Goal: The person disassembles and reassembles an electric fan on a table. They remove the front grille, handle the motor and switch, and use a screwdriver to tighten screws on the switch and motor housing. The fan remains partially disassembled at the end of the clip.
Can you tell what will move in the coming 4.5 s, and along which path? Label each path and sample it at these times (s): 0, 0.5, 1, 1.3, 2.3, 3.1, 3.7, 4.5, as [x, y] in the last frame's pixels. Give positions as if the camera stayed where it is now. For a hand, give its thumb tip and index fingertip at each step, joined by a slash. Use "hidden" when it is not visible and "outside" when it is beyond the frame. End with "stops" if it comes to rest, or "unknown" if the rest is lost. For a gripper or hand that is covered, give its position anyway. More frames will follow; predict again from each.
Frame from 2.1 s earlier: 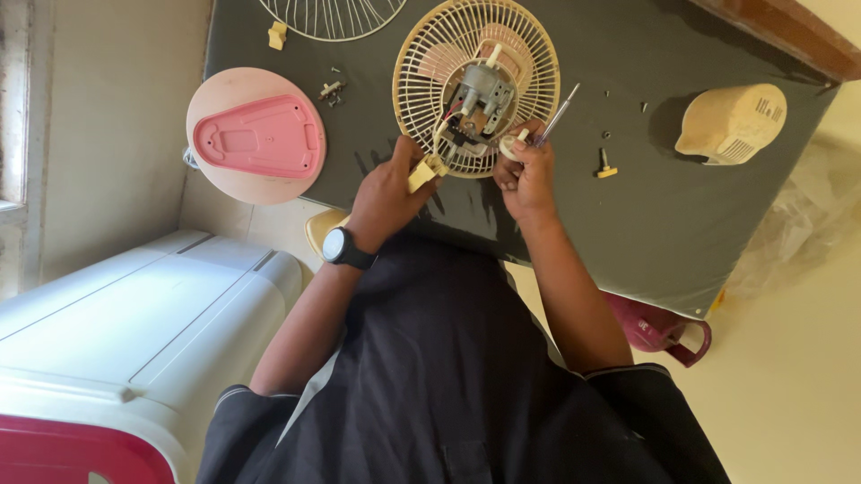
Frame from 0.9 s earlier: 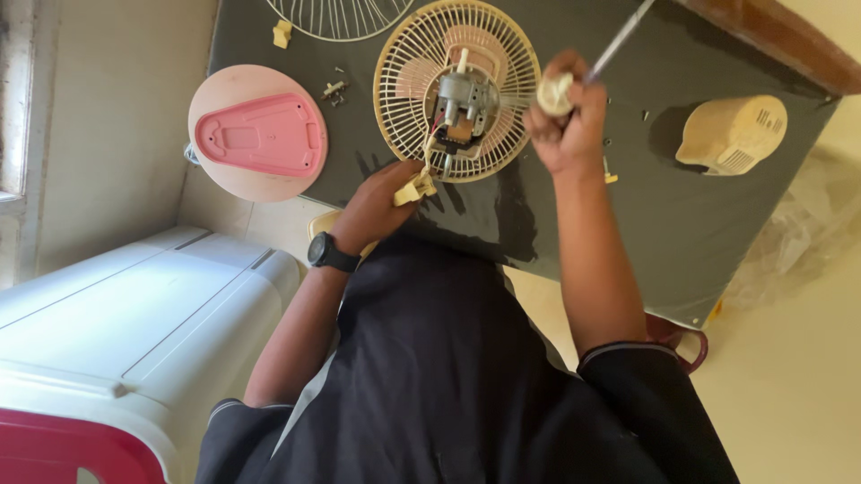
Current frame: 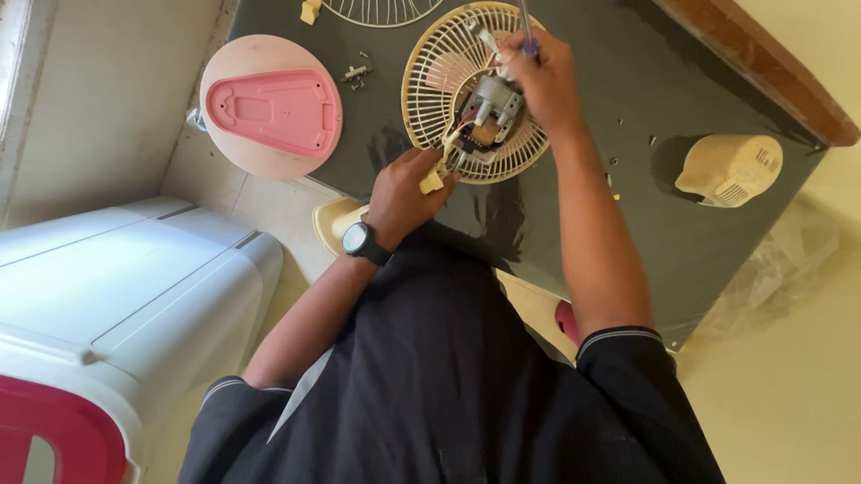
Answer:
purple-handled screwdriver: [527, 30] [530, 48] [537, 51] [543, 54] [536, 48] [539, 50] [621, 141] [573, 163]
white plastic gear with shaft: [509, 67] [514, 78] [519, 82] [523, 83] [518, 78] [519, 80] [571, 154] [536, 175]
left hand: [454, 178]/[441, 154] [450, 180]/[437, 154] [449, 183]/[437, 161] [457, 169]/[427, 142] [455, 165]/[432, 145] [458, 172]/[430, 149] [457, 172]/[435, 152] [457, 174]/[438, 136]
right hand: [501, 53]/[503, 60] [487, 98]/[506, 67] [492, 96]/[510, 77] [497, 94]/[515, 76] [493, 90]/[512, 66] [494, 93]/[513, 72] [591, 160]/[573, 147] [563, 171]/[525, 178]

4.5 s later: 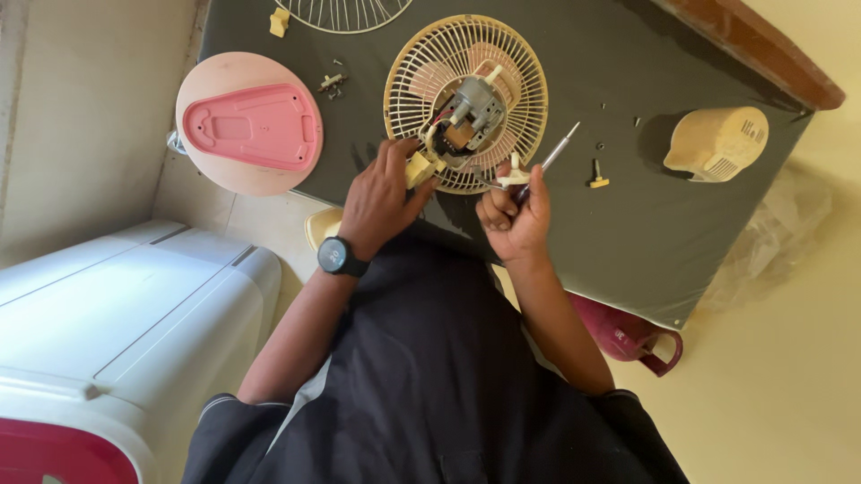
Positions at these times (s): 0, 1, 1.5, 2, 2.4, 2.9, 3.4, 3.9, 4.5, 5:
purple-handled screwdriver: [549, 160] [516, 157] [510, 155] [497, 156] [488, 162] [475, 171] [474, 171] [472, 175] stops
white plastic gear with shaft: [514, 175] [486, 165] [480, 168] [468, 164] [453, 163] [441, 160] [446, 164] [447, 160] [449, 163] [457, 153]
left hand: [435, 180]/[412, 143] [445, 173]/[439, 154] [441, 171]/[439, 157] [441, 179]/[435, 152] [442, 175]/[436, 152] [443, 176]/[435, 160] [444, 177]/[434, 151] [452, 178]/[450, 141] [450, 180]/[449, 146] [451, 167]/[450, 143]
right hand: [540, 169]/[503, 178] [513, 159]/[476, 168] [510, 164]/[469, 169] [492, 171]/[456, 163] [454, 196]/[453, 155] [445, 181]/[450, 162] [448, 179]/[448, 171] [444, 180]/[447, 179] [443, 180]/[442, 177] [440, 177]/[441, 169]

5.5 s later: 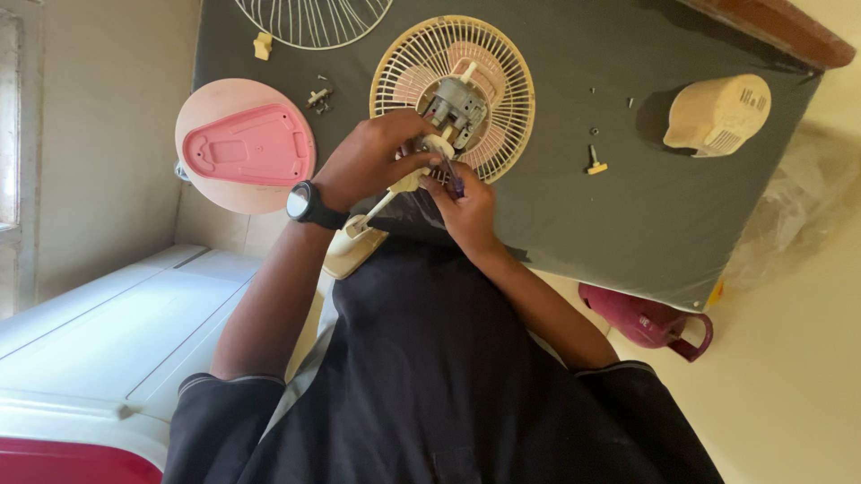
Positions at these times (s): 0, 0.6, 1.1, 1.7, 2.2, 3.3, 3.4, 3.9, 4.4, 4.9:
white plastic gear with shaft: [439, 144] [445, 147] [457, 146] stops

